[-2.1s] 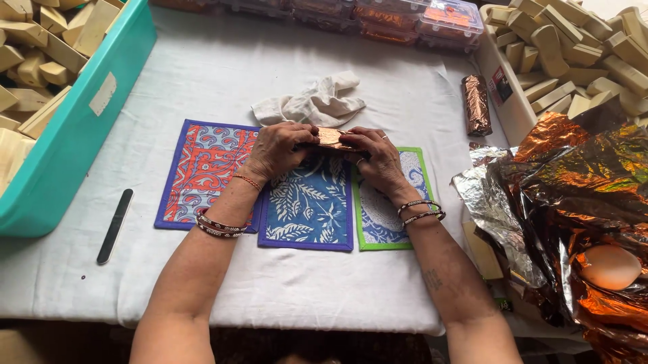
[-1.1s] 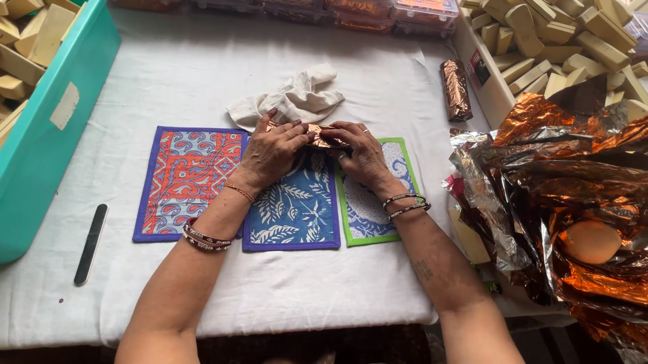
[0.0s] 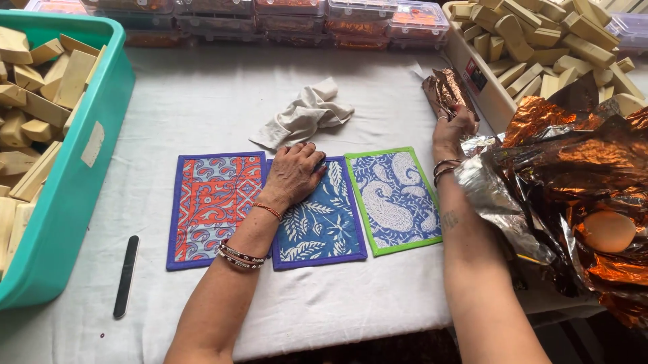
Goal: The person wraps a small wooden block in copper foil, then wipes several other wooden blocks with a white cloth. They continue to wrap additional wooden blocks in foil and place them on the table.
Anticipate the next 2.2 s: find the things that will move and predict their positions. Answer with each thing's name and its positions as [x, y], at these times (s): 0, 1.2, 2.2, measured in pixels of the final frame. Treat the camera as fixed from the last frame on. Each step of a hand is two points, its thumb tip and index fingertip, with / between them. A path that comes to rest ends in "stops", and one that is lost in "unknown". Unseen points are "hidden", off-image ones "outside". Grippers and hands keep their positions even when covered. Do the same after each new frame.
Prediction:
right hand: [441, 111]/[453, 106] [365, 132]/[373, 119] [364, 143]/[367, 131]

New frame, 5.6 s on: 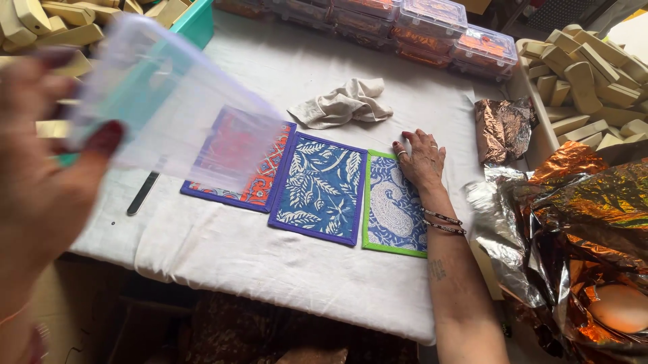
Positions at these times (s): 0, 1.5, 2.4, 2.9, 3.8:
white cloth: [342, 105] [401, 96] [364, 129] [410, 126] [409, 125]
clear plastic box: [177, 109] [372, 154] [394, 140] [381, 136] [379, 137]
left hand: [125, 144]/[103, 79] [382, 94]/[395, 91] [366, 163]/[360, 96] [368, 173]/[358, 91] [370, 173]/[359, 92]
right hand: [395, 144]/[405, 135] [409, 112]/[423, 75] [354, 137]/[359, 114] [407, 125]/[416, 110] [411, 125]/[417, 114]

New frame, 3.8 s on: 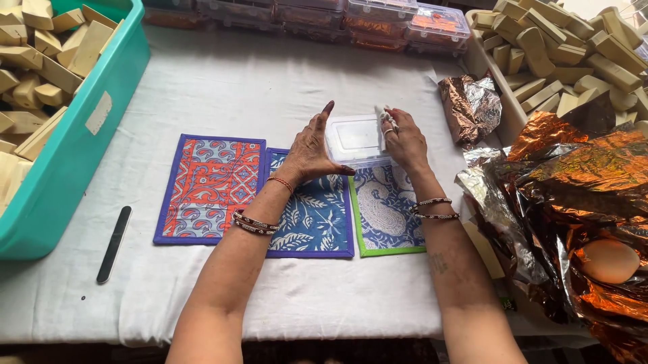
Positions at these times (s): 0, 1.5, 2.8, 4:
white cloth: [384, 123] [372, 105] [385, 138] [399, 119]
clear plastic box: [358, 141] [352, 142] [342, 119] [352, 99]
left hand: [355, 177]/[331, 99] [328, 130]/[325, 117] [307, 109]/[302, 108] [343, 119]/[324, 99]
right hand: [386, 123]/[389, 111] [405, 112]/[387, 104] [403, 113]/[383, 103] [405, 108]/[397, 98]

